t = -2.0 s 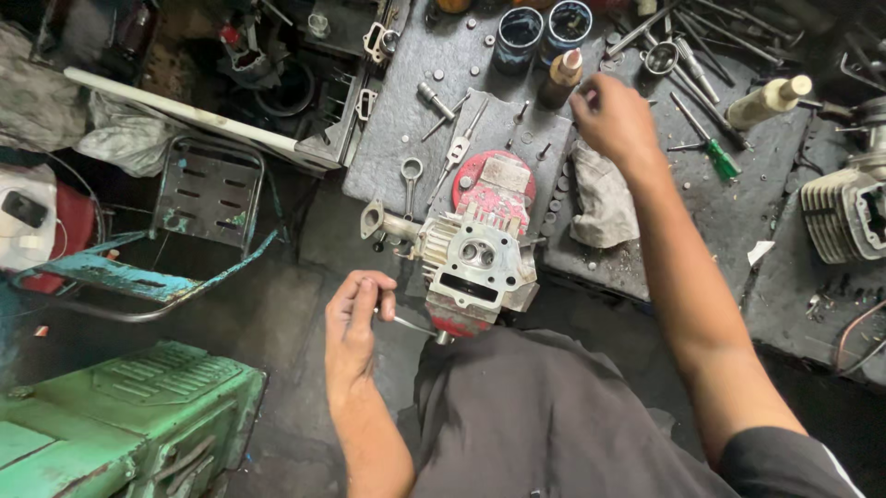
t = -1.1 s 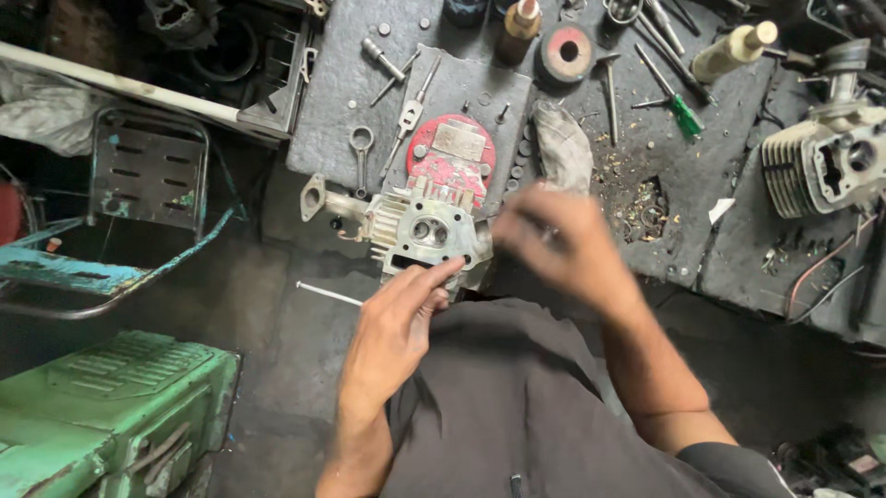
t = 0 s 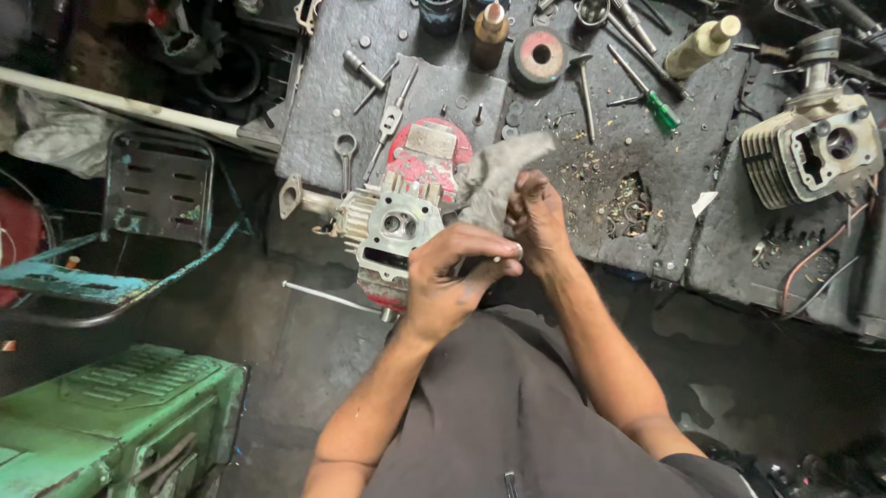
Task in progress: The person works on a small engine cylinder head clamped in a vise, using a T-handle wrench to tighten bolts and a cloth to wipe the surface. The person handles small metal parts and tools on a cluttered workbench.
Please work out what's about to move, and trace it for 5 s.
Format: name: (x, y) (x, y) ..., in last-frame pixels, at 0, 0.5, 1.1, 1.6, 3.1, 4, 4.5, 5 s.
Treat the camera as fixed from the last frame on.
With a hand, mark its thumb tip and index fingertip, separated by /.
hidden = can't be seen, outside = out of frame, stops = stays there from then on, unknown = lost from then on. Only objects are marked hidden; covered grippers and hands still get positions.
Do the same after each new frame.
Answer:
grey cloth rag: (494, 177) (483, 176) (509, 236) (501, 229) (524, 268) (541, 254) (669, 87) (522, 15)
steel engine valve: (497, 259) (472, 253) (526, 251) hidden (514, 245) (424, 313) (415, 259) (429, 242)
left hand: (513, 259)/(506, 247) (482, 261)/(467, 250) (529, 300)/(528, 286) (528, 305)/(535, 307) (467, 308)/(505, 318) (406, 335)/(385, 302) (400, 285)/(378, 257) (416, 334)/(413, 309)
right hand: (537, 184)/(519, 189) (496, 170)/(495, 176) (539, 248)/(533, 219) (563, 213)/(531, 188) (492, 256)/(486, 224) (523, 256)/(503, 221) (623, 123)/(607, 90) (449, 330)/(401, 285)

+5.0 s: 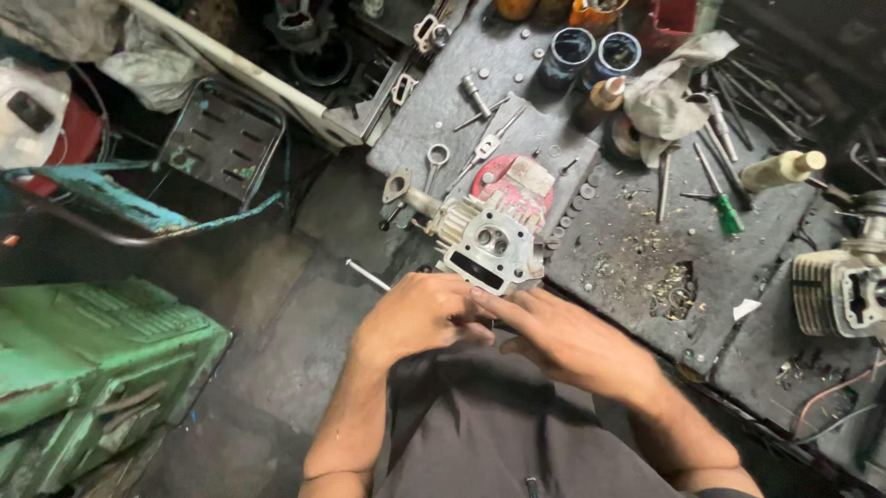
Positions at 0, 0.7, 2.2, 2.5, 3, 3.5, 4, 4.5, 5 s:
steel engine valve: (529, 260) (536, 250) (489, 242) stops
left hand: (487, 338)/(490, 316) (404, 239)/(404, 229) (449, 245)/(458, 223) (449, 244)/(459, 221) stops
right hand: (514, 345)/(490, 289) (506, 242)/(528, 242) (495, 265)/(492, 251) (502, 272)/(494, 244) (506, 273)/(501, 242) (502, 271)/(500, 235) (509, 269)/(515, 239) (510, 271)/(502, 238) (511, 274)/(501, 242)

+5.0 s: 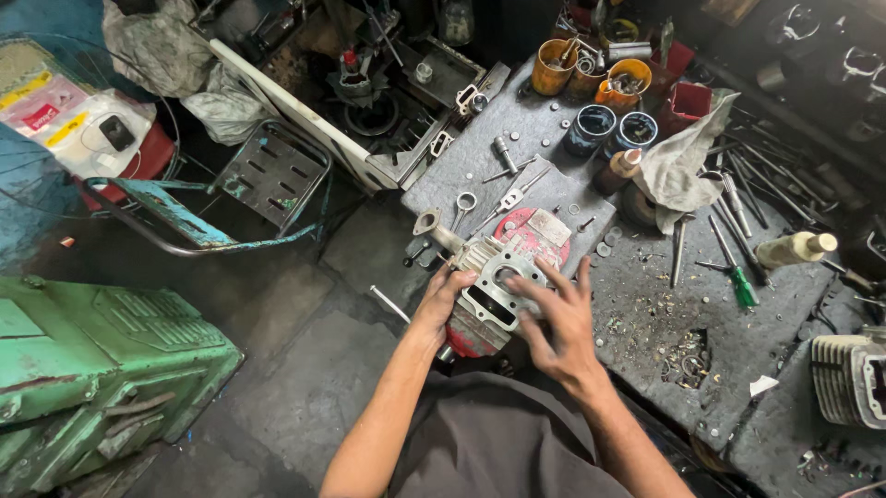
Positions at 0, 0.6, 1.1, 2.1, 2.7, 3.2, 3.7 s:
right hand: (526, 314)/(519, 280) (526, 315)/(524, 283) (527, 308)/(538, 273) (522, 316)/(515, 279) (517, 306)/(515, 281) (521, 289)/(512, 257) (526, 296)/(527, 266)

